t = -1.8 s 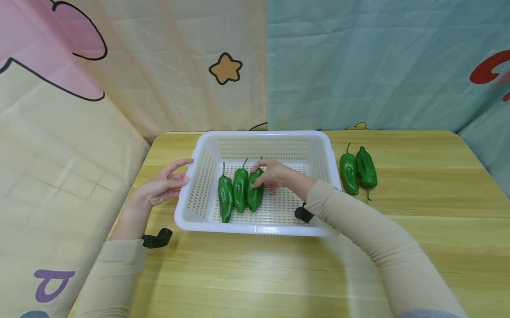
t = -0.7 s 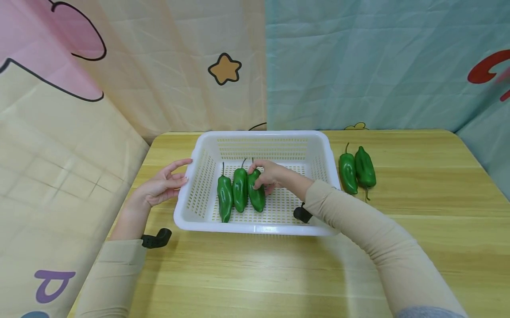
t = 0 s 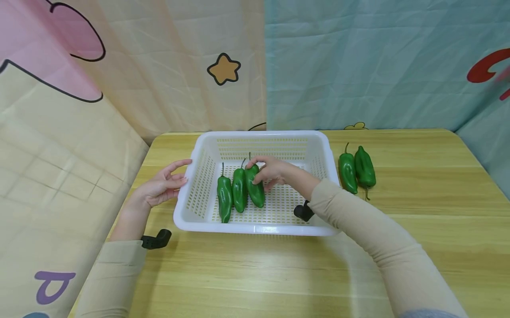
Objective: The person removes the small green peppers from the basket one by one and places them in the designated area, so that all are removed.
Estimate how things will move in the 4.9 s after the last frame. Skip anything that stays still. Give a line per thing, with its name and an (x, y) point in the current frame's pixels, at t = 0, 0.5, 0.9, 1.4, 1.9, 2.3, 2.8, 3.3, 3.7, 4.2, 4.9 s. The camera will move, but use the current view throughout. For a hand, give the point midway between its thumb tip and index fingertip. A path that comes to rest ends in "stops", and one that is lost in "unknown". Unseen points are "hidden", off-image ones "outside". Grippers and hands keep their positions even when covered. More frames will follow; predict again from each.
green pepper: (255, 186) (255, 184) (256, 179) (256, 176) (255, 174) (260, 174) (268, 171) (280, 165) (291, 162) (307, 160) (334, 156)
right hand: (248, 177) (248, 173) (249, 168) (250, 164) (250, 162) (254, 161) (263, 158) (276, 151) (287, 148) (304, 145) (333, 141)

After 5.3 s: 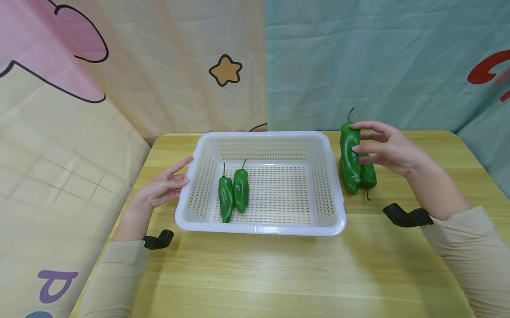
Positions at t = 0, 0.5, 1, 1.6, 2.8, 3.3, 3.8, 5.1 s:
green pepper: (350, 154) (364, 152) (379, 155) (387, 167) (382, 174) stops
right hand: (352, 137) (367, 136) (382, 141) (392, 155) (380, 162) (377, 158) (377, 157) (375, 140)

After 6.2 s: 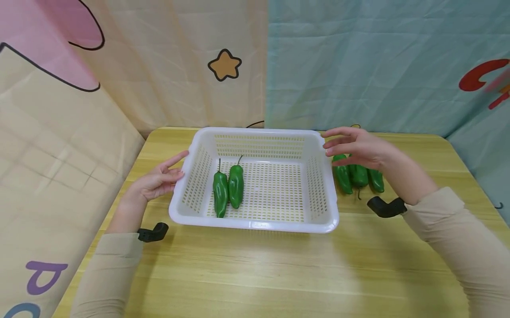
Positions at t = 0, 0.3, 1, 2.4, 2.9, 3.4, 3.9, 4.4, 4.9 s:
right hand: (324, 144) (307, 147) (274, 151) (235, 173) (233, 177) (229, 179) stops

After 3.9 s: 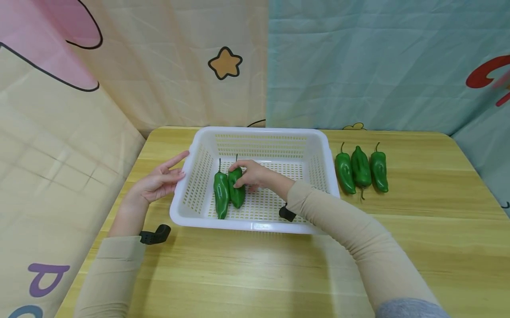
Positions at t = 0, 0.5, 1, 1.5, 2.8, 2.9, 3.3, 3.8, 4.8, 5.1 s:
green pepper: (237, 186) (238, 186) (238, 185) (239, 184) (241, 179) (242, 179) (246, 178) (258, 174) (284, 169) (294, 169)
right hand: (229, 180) (229, 181) (230, 180) (231, 177) (234, 170) (235, 170) (240, 168) (252, 164) (281, 157) (290, 158)

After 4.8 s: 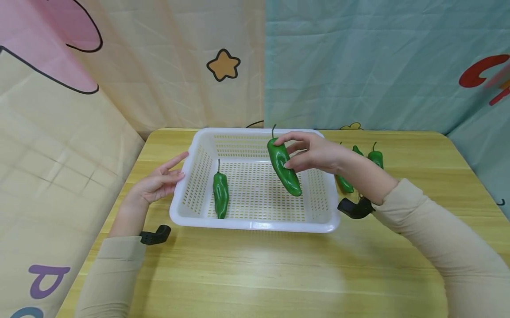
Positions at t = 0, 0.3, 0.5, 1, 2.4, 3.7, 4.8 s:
green pepper: (283, 168) (292, 168) (299, 168) (316, 169) (352, 172) (386, 167) (396, 177)
right hand: (279, 156) (288, 157) (294, 157) (311, 157) (354, 159) (393, 157) (401, 167)

